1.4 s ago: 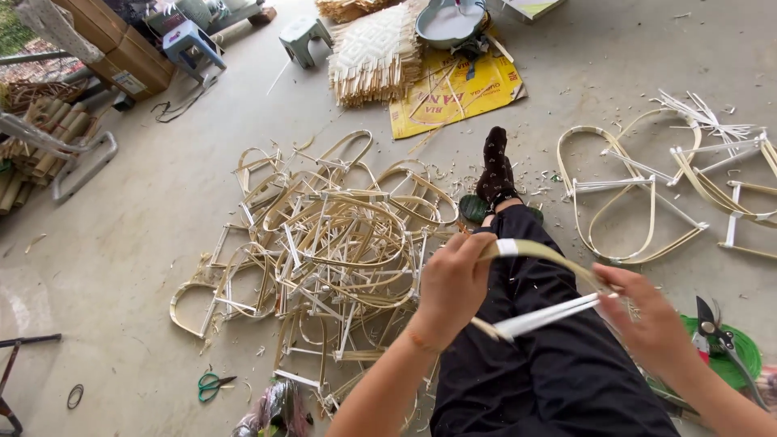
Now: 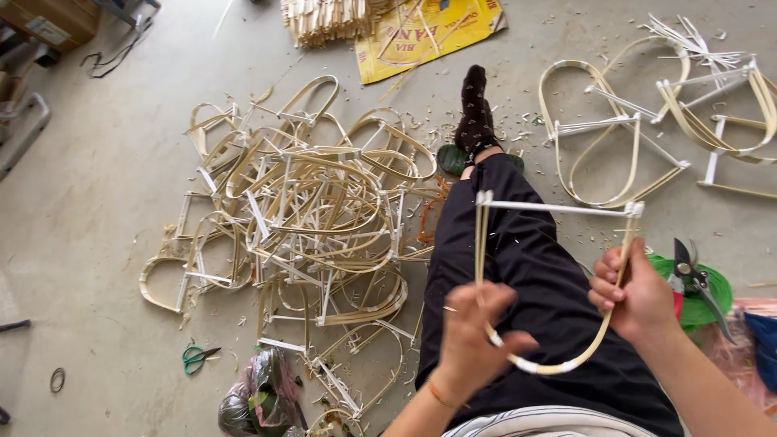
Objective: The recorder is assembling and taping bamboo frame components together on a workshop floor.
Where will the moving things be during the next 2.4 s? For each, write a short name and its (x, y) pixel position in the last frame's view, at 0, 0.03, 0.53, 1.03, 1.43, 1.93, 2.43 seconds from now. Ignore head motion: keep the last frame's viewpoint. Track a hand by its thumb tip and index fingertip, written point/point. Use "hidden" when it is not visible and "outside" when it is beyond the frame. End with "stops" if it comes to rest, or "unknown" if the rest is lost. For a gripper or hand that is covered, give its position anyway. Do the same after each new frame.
U-shaped bamboo frame with white crossbars: (559, 210) (555, 216) (520, 249) (514, 260) (506, 275) (555, 298) (550, 341)
left hand: (534, 340)/(510, 296) (517, 321)/(490, 281) (453, 271)/(442, 253) (446, 265)/(441, 249) (437, 261)/(442, 250) (514, 338)/(505, 296) (551, 277)/(551, 245)
right hand: (641, 237)/(619, 268) (637, 241)/(616, 273) (577, 290)/(580, 263) (575, 305)/(577, 270) (560, 331)/(573, 292) (580, 282)/(567, 260) (544, 298)/(534, 281)

